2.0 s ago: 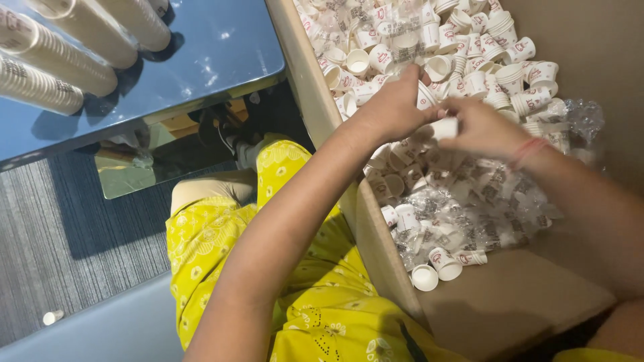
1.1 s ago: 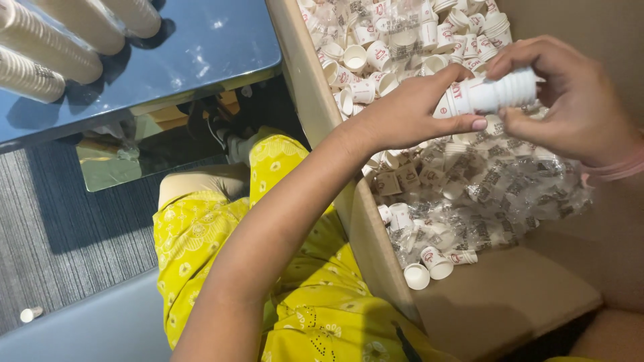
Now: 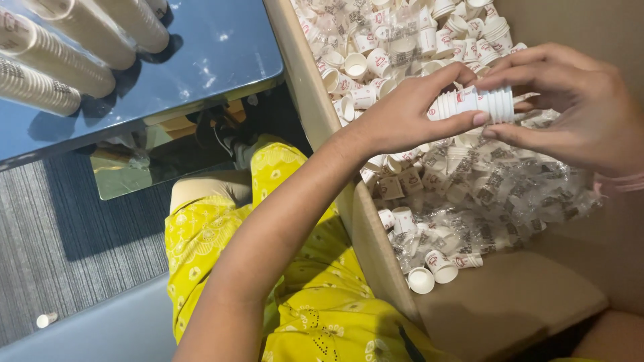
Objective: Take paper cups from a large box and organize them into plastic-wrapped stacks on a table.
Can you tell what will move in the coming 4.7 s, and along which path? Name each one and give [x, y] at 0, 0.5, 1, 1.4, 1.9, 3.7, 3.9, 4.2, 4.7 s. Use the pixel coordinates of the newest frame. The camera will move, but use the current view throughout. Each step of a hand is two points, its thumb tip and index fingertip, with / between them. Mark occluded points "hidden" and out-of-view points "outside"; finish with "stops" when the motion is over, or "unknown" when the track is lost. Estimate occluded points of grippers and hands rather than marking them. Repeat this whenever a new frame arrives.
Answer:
stack of nested white paper cups: [458, 107] [465, 116] [462, 110] [455, 102] [450, 94] [450, 74] [451, 73] [441, 77] [436, 67]
white paper cup with red print: [496, 105] [496, 115] [490, 110] [485, 98] [488, 84] hidden [478, 58] [506, 35] hidden
left hand: [483, 128]/[476, 83] [484, 136]/[485, 91] [484, 131]/[488, 78] [479, 123]/[482, 86] [471, 116]/[469, 87] [470, 94]/[453, 53] [472, 99]/[456, 47] [469, 94]/[450, 44] [467, 85]/[446, 38]
right hand: [490, 129]/[481, 87] [493, 139]/[485, 89] [501, 132]/[486, 90] [505, 121]/[491, 78] [502, 111]/[505, 49] unknown

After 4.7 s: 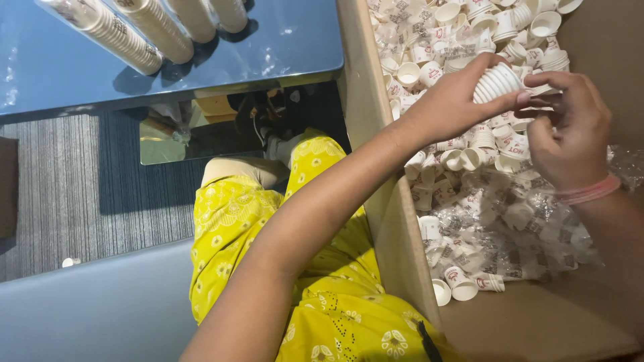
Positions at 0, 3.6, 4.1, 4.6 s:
stack of nested white paper cups: [496, 84] [515, 87] [514, 90] [501, 66]
left hand: [525, 105]/[510, 59] [528, 111]/[537, 39] [529, 112]/[535, 42] [520, 93]/[519, 35]

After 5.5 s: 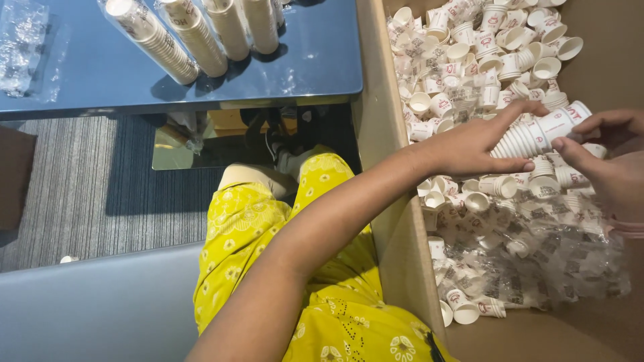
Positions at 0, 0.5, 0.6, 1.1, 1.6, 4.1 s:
stack of nested white paper cups: [521, 141] [519, 138] [519, 140] [519, 149] [524, 135] [503, 124]
white paper cup with red lettering: [565, 121] [568, 117] [574, 114] [596, 120] hidden hidden
left hand: [535, 169]/[545, 109] [535, 164]/[553, 88] [534, 171]/[556, 96] [531, 177]/[542, 115] [533, 167]/[543, 102] [497, 152]/[524, 104]
right hand: [562, 141]/[578, 127] [578, 133]/[589, 123] [581, 138]/[594, 130] [576, 154]/[578, 148] [581, 138]/[592, 101] [563, 131]/[561, 124]

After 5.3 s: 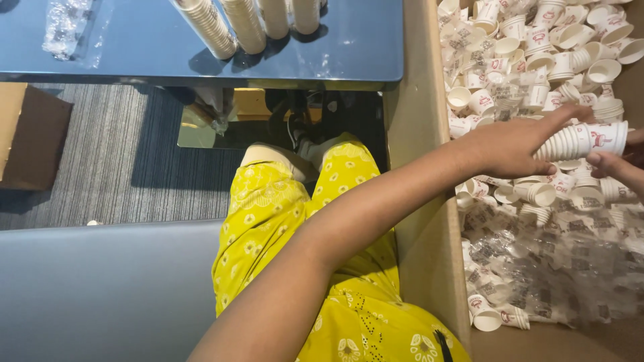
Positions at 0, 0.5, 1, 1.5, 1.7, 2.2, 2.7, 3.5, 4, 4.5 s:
stack of nested white paper cups: [565, 144] [567, 132] [562, 142] [562, 139] [560, 143] [567, 142] [574, 134] [558, 112] [559, 124] [569, 137]
white paper cup with red logo: [606, 138] [612, 132] [617, 127] [617, 124] [613, 131] [617, 126] [641, 114] hidden hidden hidden
left hand: [555, 174]/[596, 109] [560, 167]/[595, 102] [558, 173]/[600, 103] [554, 175]/[600, 107] [554, 178]/[599, 107] [562, 178]/[617, 99] [569, 166]/[609, 85] [560, 146]/[573, 79] [556, 156]/[578, 90] [561, 169]/[602, 93]

